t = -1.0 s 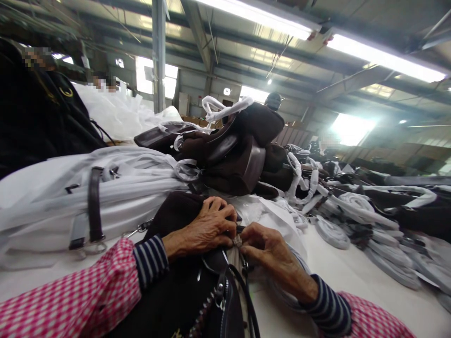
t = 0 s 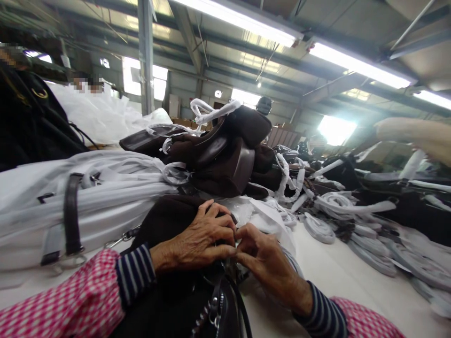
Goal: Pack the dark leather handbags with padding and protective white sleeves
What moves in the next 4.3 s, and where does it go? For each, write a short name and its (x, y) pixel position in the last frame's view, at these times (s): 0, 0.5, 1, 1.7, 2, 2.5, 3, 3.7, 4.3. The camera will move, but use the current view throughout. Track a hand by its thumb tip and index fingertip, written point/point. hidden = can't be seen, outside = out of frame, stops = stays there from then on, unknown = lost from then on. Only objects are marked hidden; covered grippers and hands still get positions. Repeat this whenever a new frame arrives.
dark brown handbag with beige lining: (180, 280) (183, 280) (181, 279) (185, 282) (183, 282) (184, 282) (182, 278) (181, 276) (188, 271)
left hand: (233, 252)/(232, 254) (235, 246)/(233, 248) (232, 246)/(231, 248) (229, 230)/(223, 237) (230, 232)/(224, 239) (230, 235)/(225, 241) (223, 241)/(220, 248) (243, 251)/(236, 254) (243, 236)/(236, 231)
right hand: (236, 256)/(235, 245) (243, 258)/(240, 263) (245, 255)/(237, 257) (233, 261)/(247, 264) (233, 259)/(246, 262) (232, 253)/(244, 261) (231, 255)/(237, 264) (268, 252)/(269, 264) (250, 229)/(249, 236)

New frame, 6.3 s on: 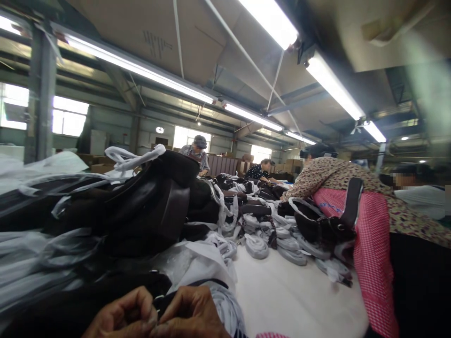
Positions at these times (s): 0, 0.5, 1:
dark brown handbag with beige lining: (106, 305) (89, 326) outside

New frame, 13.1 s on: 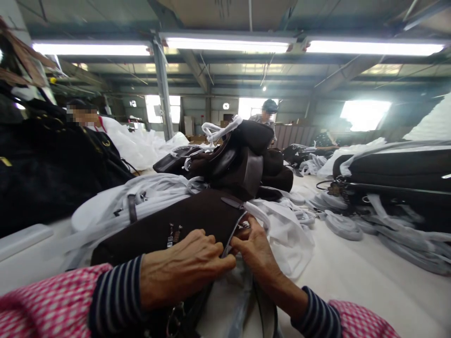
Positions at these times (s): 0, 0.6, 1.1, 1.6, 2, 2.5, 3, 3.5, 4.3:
dark brown handbag with beige lining: (187, 263) (189, 266) (192, 265) (194, 266) (195, 268) (196, 268) (190, 259) (189, 253) (187, 255)
right hand: (229, 240)/(231, 219) (246, 256)/(235, 237) (243, 260)/(226, 250) (234, 248)/(228, 245) (236, 246)/(231, 244) (226, 273)/(226, 273) (228, 279)/(225, 279) (258, 254)/(260, 261) (265, 223)/(265, 226)

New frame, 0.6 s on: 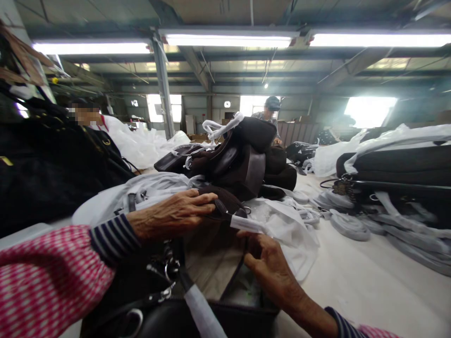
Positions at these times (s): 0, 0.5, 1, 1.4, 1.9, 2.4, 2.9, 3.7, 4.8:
dark brown handbag with beige lining: (190, 268) (193, 266) (196, 267) (196, 268) (197, 269) (191, 259) (190, 254) (188, 255) (192, 258)
right hand: (248, 257)/(237, 237) (246, 260)/(228, 250) (236, 248)/(230, 245) (238, 246)/(234, 244) (228, 274)/(228, 275) (231, 280)/(227, 281) (262, 256)/(263, 263) (268, 223)/(268, 226) (314, 262)/(313, 263)

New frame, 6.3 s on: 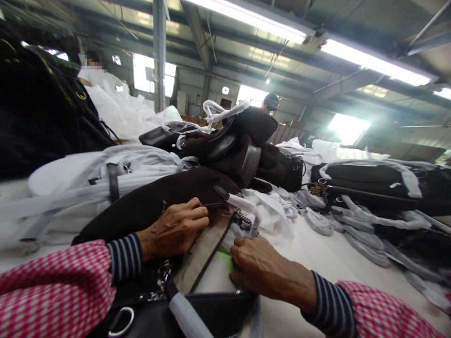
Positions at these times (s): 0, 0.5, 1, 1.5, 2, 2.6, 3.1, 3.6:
small green paper slip: (225, 259) (223, 258) (240, 245) (214, 221) (215, 226) (211, 230) (213, 228) (214, 227)
left hand: (196, 224)/(199, 233) (200, 230)/(199, 231) (200, 225)/(196, 229) (199, 220)/(196, 222) (201, 227)/(200, 228) (203, 227)/(200, 230) stops
right hand: (236, 272)/(238, 267) (236, 269)/(235, 273) (247, 243)/(246, 249) (221, 224)/(218, 230) (223, 232)/(222, 236) (220, 228)/(217, 236) (216, 235)/(208, 237) (211, 229)/(214, 239)

